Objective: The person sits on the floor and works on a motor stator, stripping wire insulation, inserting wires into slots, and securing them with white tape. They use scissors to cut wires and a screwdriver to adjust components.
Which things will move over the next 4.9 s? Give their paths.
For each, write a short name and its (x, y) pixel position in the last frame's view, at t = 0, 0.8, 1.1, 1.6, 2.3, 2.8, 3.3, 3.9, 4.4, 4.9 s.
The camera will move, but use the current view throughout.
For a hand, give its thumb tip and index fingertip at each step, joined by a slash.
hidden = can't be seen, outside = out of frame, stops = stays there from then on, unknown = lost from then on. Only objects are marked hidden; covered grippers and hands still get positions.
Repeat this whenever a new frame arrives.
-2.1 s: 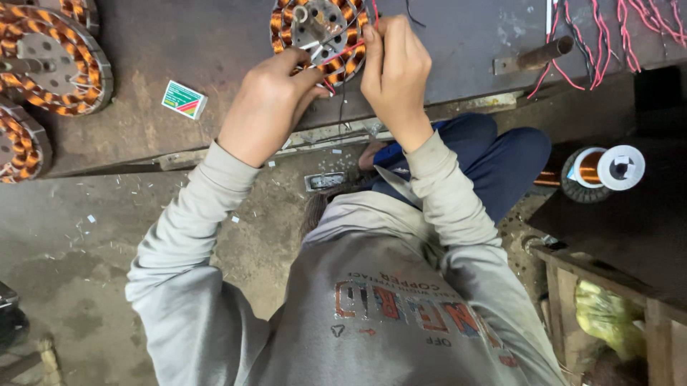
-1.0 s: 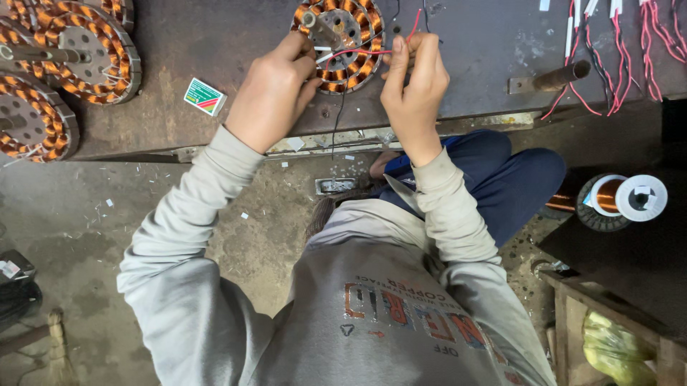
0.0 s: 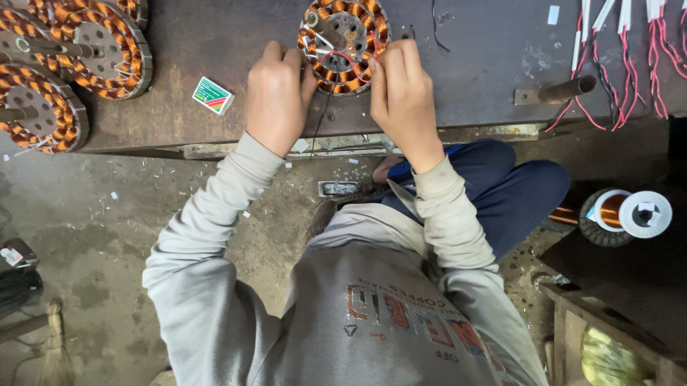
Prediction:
copper-wound motor stator: (343, 42) (341, 42) (333, 42) (309, 43) (300, 44) (317, 28) (333, 28) (320, 26) stops
red and black lead wires: (352, 64) (351, 59) (350, 56) (351, 28) (344, 11) (357, 10) (372, 3) (356, 12) (358, 18) (346, 14)
left hand: (309, 72)/(299, 67) (298, 66)/(302, 55) (284, 50)/(299, 45) (318, 95)/(315, 82) (311, 76)/(298, 72) (315, 48)/(304, 46) (332, 49)/(320, 40) (293, 47)/(290, 41) (301, 62)/(300, 51) (310, 50)/(309, 44)
right hand: (376, 62)/(382, 62) (380, 52)/(386, 52) (386, 42)/(392, 44) outside outside outside outside outside outside outside

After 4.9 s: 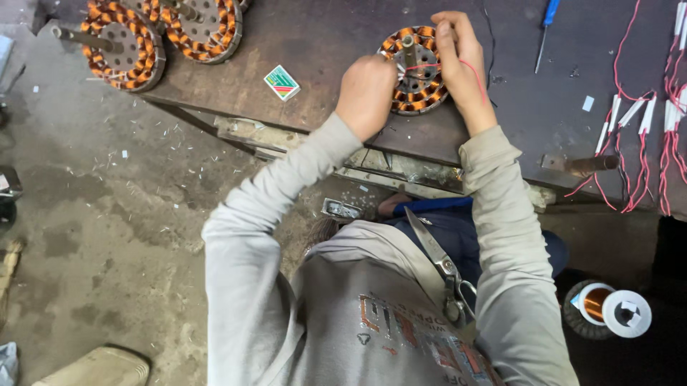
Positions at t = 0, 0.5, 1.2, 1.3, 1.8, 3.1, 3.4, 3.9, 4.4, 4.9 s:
copper-wound motor stator: (415, 70) (420, 69) (431, 74) (427, 75) (437, 57) (465, 36) stops
large metal scissors: (444, 265) (444, 265) (444, 265) (444, 265) (444, 265) (444, 265) (444, 265) (445, 253) (463, 271) (592, 115)
red and black lead wires: (429, 65) (434, 66) (455, 65) (451, 63) (454, 42) (443, 87) (454, 60) (471, 0) (479, 9) (485, 11)
left hand: (386, 83)/(388, 79) (400, 81)/(395, 70) (406, 82)/(409, 59) (402, 84)/(403, 62) (409, 70)/(405, 53) (436, 61)/(440, 51) (461, 36)/(466, 28) outside outside outside
right hand: (442, 26)/(437, 21) (435, 30)/(434, 24) (471, 20)/(472, 28) (481, 19)/(477, 32) (489, 1)/(479, 16) (455, 63)/(472, 62) (545, 172)/(575, 157) (442, 302)/(462, 279) (480, 316)/(475, 292) (530, 170)/(566, 172)

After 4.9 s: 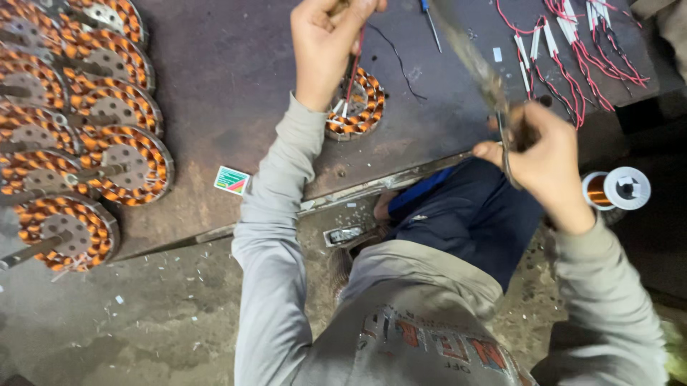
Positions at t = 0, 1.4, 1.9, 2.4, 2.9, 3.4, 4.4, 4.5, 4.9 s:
large metal scissors: (492, 91) (449, 10) (447, 7) (455, 15) (448, 12) (491, 17) (443, 10) (449, 12) (448, 71)
left hand: outside outside (366, 5)/(377, 11) (381, 2)/outside (389, 10)/(395, 8) (362, 7)/(363, 2) (367, 4)/outside (366, 3)/outside outside
right hand: (474, 151)/(504, 136) (472, 70)/(495, 49) (471, 73)/(484, 29) (485, 78)/(505, 56) (474, 81)/(491, 42) (492, 82)/(516, 49) (454, 74)/(476, 33) (453, 74)/(476, 33) (442, 106)/(470, 132)

